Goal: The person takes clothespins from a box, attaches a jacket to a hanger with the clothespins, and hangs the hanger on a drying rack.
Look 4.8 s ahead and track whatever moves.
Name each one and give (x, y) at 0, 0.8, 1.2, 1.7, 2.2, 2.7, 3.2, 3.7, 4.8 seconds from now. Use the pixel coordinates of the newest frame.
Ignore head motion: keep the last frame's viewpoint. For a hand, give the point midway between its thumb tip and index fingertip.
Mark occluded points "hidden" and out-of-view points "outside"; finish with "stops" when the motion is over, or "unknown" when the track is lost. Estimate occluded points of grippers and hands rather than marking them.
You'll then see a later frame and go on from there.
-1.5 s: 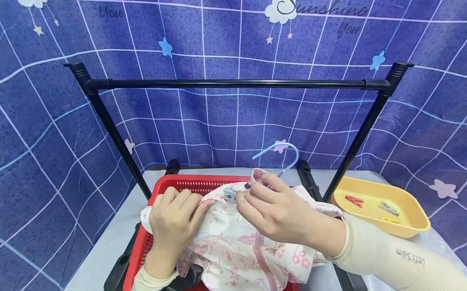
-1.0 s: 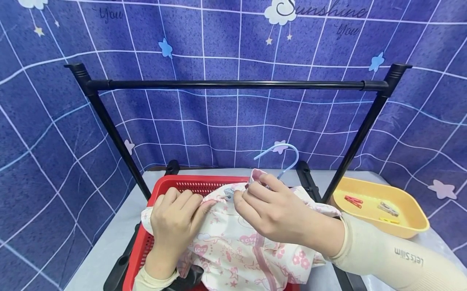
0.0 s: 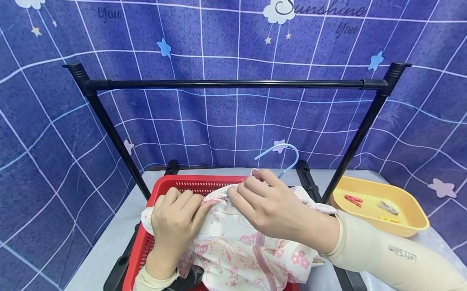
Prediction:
right hand: (233, 193) (231, 189) (230, 189) (230, 191) (228, 193) (224, 199) (225, 198) (226, 197) (233, 199)

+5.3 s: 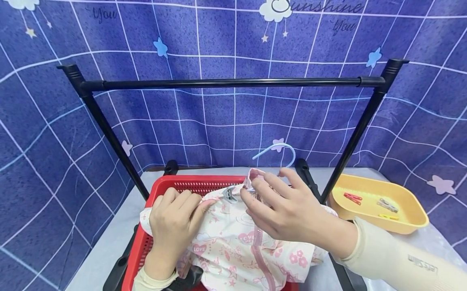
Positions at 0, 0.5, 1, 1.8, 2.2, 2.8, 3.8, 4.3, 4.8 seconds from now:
right hand: (242, 198) (253, 202) (264, 200) (275, 195) (285, 191) (299, 182) (313, 173) (319, 170) (326, 167)

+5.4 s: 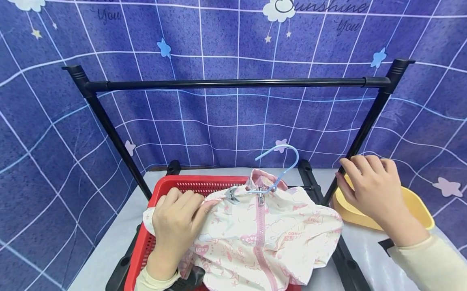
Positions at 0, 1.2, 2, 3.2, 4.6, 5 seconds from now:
right hand: (337, 165) (353, 164) (358, 168) (363, 175) (359, 182) (358, 182)

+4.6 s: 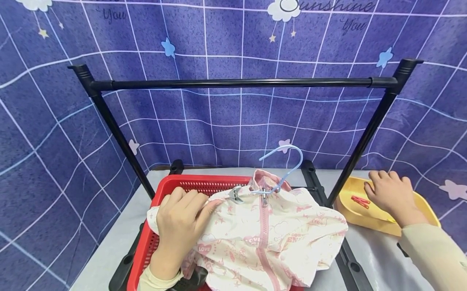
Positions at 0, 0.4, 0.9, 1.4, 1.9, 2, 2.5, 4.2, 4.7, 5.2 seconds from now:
right hand: (363, 183) (363, 183) (361, 185) (360, 187) (360, 190) (360, 190) (360, 194) unknown

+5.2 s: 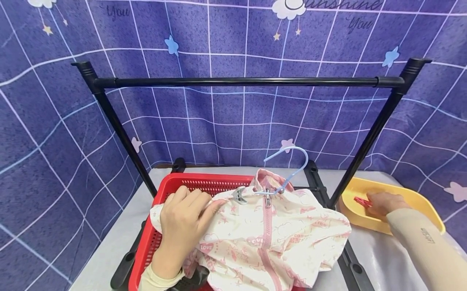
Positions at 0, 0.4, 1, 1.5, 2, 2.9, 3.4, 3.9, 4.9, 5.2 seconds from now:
red clothespin: (363, 202) (362, 202) (363, 197) (366, 193) (370, 189) (369, 187) (366, 186) (366, 182) (364, 178) (366, 177)
right hand: (366, 206) (362, 203) (361, 198) (363, 194) (369, 191) (370, 194) (368, 193) (369, 188) (365, 184) (368, 183)

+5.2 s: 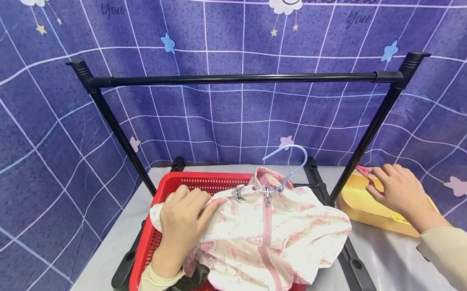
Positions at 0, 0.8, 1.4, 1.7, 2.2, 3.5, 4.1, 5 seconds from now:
red clothespin: (366, 173) (371, 171) (374, 169) (375, 168) (373, 168) (356, 177) (350, 183) (342, 191)
right hand: (368, 179) (375, 178) (378, 176) (379, 177) (379, 177) (361, 184) (357, 191) (350, 199)

